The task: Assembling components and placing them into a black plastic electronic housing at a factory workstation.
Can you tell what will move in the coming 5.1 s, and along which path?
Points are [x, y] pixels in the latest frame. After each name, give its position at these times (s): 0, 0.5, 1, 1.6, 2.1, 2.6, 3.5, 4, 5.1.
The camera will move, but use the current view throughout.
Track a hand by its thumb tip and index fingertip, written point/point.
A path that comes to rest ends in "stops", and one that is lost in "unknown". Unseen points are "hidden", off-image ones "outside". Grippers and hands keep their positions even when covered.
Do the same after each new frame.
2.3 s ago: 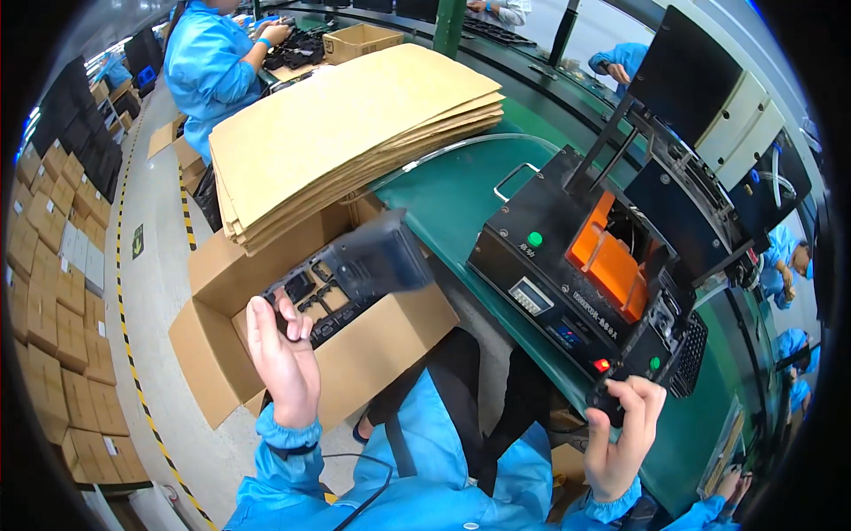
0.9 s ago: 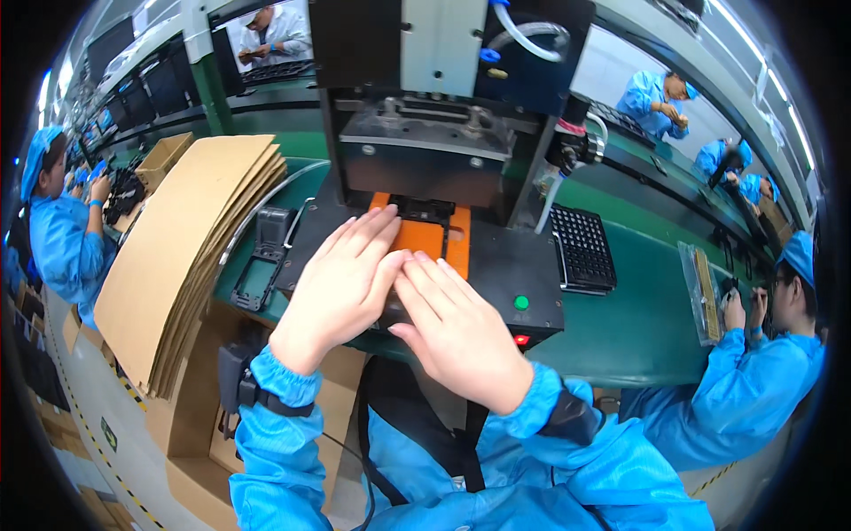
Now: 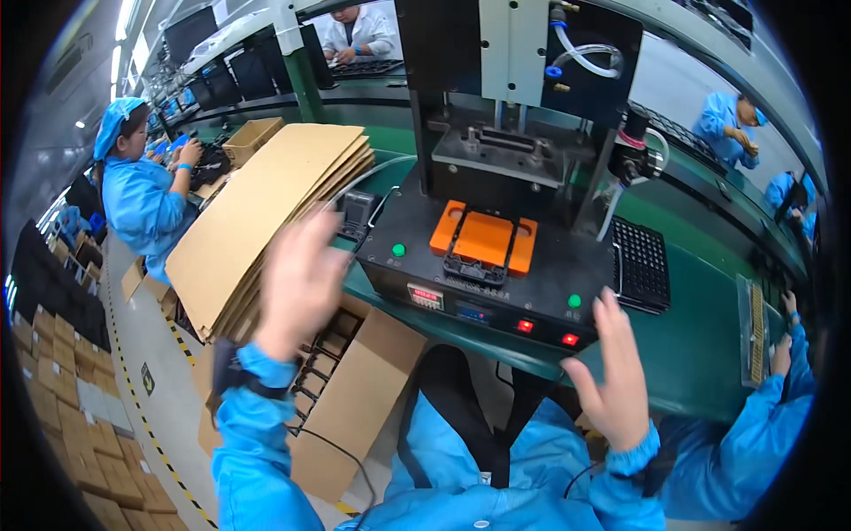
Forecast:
black plastic housing: [354, 215] [354, 215] [354, 215] [354, 215] [354, 215] [354, 215] [354, 215] [354, 215] [287, 325]
cardboard sheet: [259, 212] [251, 206] [151, 408] [237, 415] [229, 416] [249, 394] [287, 376] [304, 363] [304, 363]
left hand: [320, 266]/[313, 229] [174, 289]/[179, 290] outside/[155, 523] [211, 507]/[196, 497] [184, 498]/[165, 484] [204, 477]/[186, 465] [256, 453]/[238, 441] [329, 403]/[307, 377] [256, 368]/[259, 360]
right hand: [569, 363]/[599, 304] [636, 359]/[651, 332] [637, 353]/[648, 333] [631, 358]/[643, 336] [628, 356]/[640, 334] [628, 358]/[638, 338] [628, 361]/[636, 343] [631, 362]/[638, 347] [622, 370]/[629, 355]

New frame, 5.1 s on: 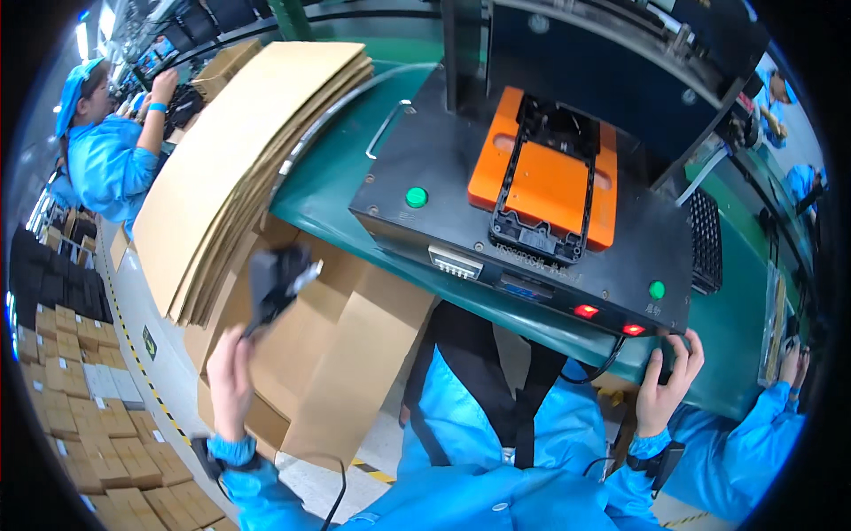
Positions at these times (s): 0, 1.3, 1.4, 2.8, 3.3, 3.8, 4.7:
black plastic housing: [275, 287] [358, 264] [358, 264] hidden hidden hidden hidden
black plastic housing: [548, 183] [548, 183] [548, 183] [285, 303] hidden hidden [324, 269]
black plastic housing: hidden [768, 228] [768, 228] [768, 228] [768, 228] [756, 206] [716, 316]
left hand: [244, 336]/[247, 324] [353, 294]/[360, 285] [373, 317]/[386, 308] [223, 370]/[212, 352] [274, 288]/[278, 294] [316, 294]/[317, 297] [318, 293]/[324, 293]
right hand: [662, 355]/[671, 340] [654, 360]/[665, 343] [654, 360]/[665, 341] [664, 223]/[662, 224] [752, 254]/[752, 254] [750, 220]/[750, 219] [728, 305]/[728, 301]

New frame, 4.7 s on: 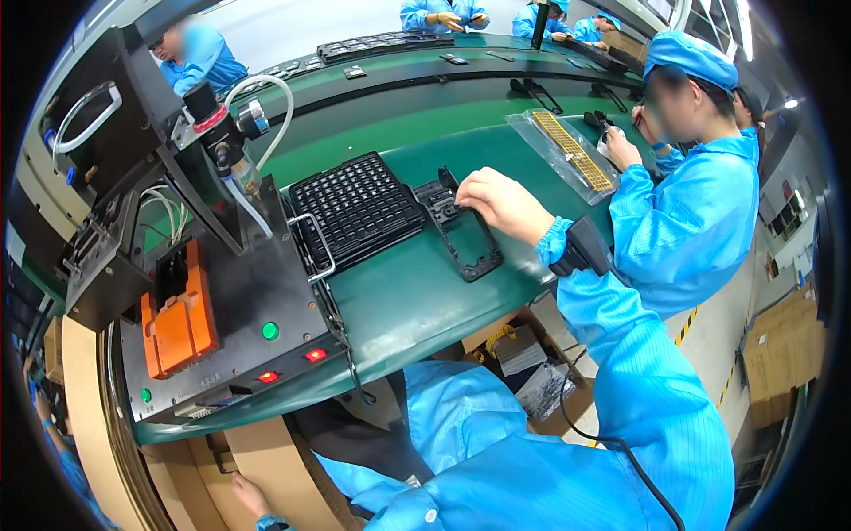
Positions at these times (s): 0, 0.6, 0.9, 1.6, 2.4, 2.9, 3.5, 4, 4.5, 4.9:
black plastic housing: [457, 223] [457, 223] [457, 223] [457, 223] [457, 223] [457, 223] [457, 223] [457, 223] [457, 223] [434, 258]
right hand: [465, 202]/[463, 199] [464, 203]/[461, 197] [464, 205]/[461, 200] [462, 206]/[458, 195] [459, 205]/[457, 199] [459, 202]/[456, 197] [485, 193]/[475, 187] [461, 197]/[451, 195] [473, 221]/[471, 206] [475, 298]/[468, 275]

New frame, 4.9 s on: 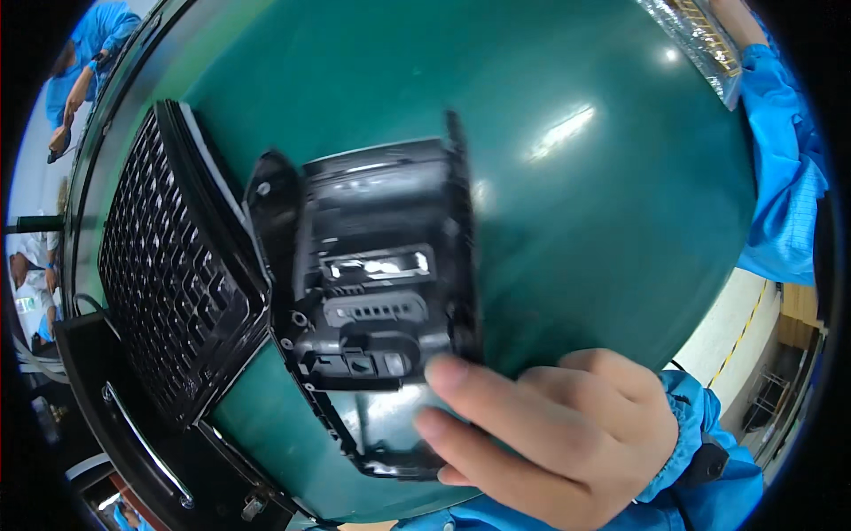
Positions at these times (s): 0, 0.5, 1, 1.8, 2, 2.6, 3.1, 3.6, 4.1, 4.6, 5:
black plastic housing: [379, 312] [404, 331] [411, 325] [412, 326] [412, 328] [428, 320] [426, 280] [484, 459] outside outside outside
left hand: [241, 464]/[240, 457] [254, 482]/[252, 475] [268, 483]/[267, 477] [284, 481]/[282, 475] [285, 481]/[283, 475] [287, 484]/[286, 479] [373, 523]/[369, 514] outside/[447, 514] outside outside outside
right hand: [488, 431]/[466, 416] [492, 374]/[421, 393] [499, 390]/[399, 357] [521, 375]/[396, 359] [517, 374]/[389, 361] [522, 341]/[402, 322] [475, 389]/[400, 372] [513, 495]/[444, 504] outside outside outside

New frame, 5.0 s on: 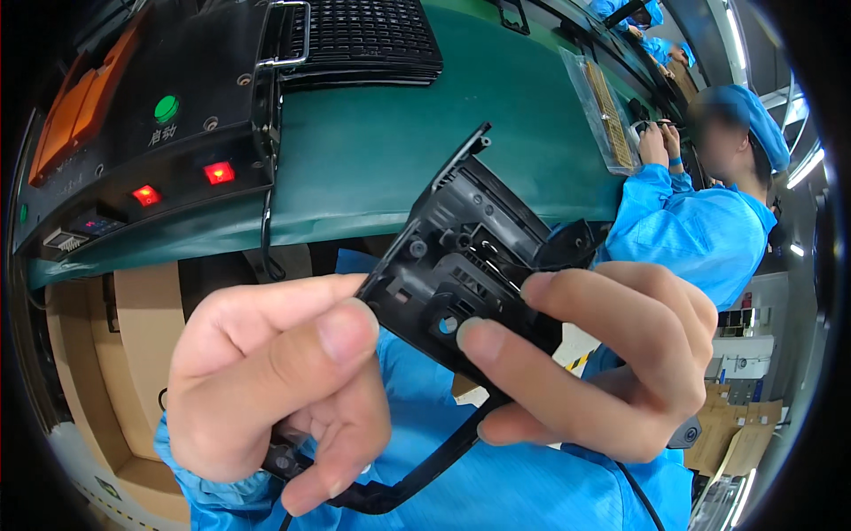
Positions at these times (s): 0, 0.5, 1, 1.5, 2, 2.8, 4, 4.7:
black plastic housing: [445, 319] [436, 338] [423, 316] [407, 284] [383, 242] [53, 193] [68, 116] [71, 127]
left hand: [335, 279]/[390, 337] [344, 302]/[396, 368] [347, 291]/[405, 329] [311, 277]/[386, 291] [304, 345]/[373, 289] [36, 207]/[61, 278] [62, 197]/[56, 147] [58, 185]/[64, 145]
right hand: [487, 374]/[440, 306] [485, 387]/[434, 319] [468, 383]/[419, 315] [432, 404]/[381, 338] [392, 429]/[338, 360] [183, 413]/[99, 353] [90, 258]/[62, 178] [88, 262]/[68, 167]

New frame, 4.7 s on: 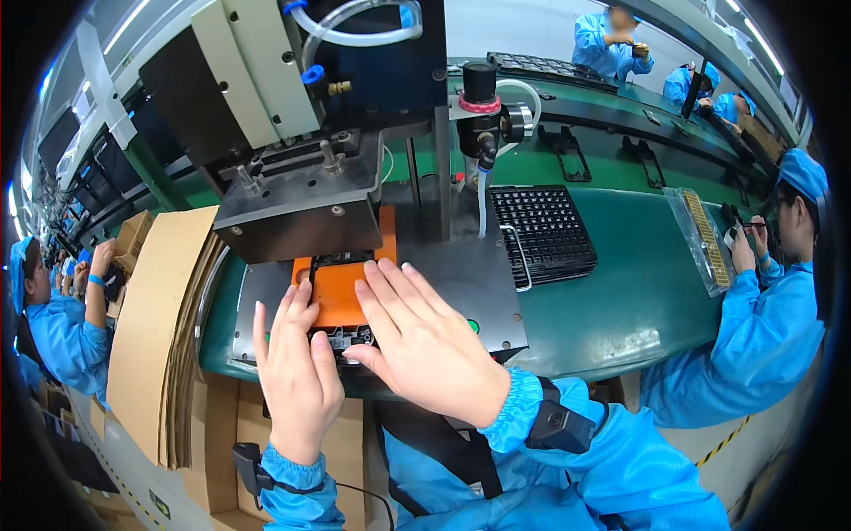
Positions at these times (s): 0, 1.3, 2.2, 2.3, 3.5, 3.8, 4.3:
black plastic housing: [342, 303] [353, 283] stops
black plastic housing: [565, 151] [544, 148] [618, 265] stops
left hand: [317, 336]/[315, 303] [312, 369]/[263, 322] [304, 357]/[299, 331] [306, 358]/[302, 332] [291, 356]/[290, 327] [286, 357]/[284, 326] [281, 354]/[279, 328]
right hand: [351, 396]/[331, 327] [539, 179]/[547, 173] [607, 300]/[614, 292] [580, 276]/[582, 268] [635, 243]/[634, 242] [631, 248]/[631, 246] [626, 248]/[625, 245]

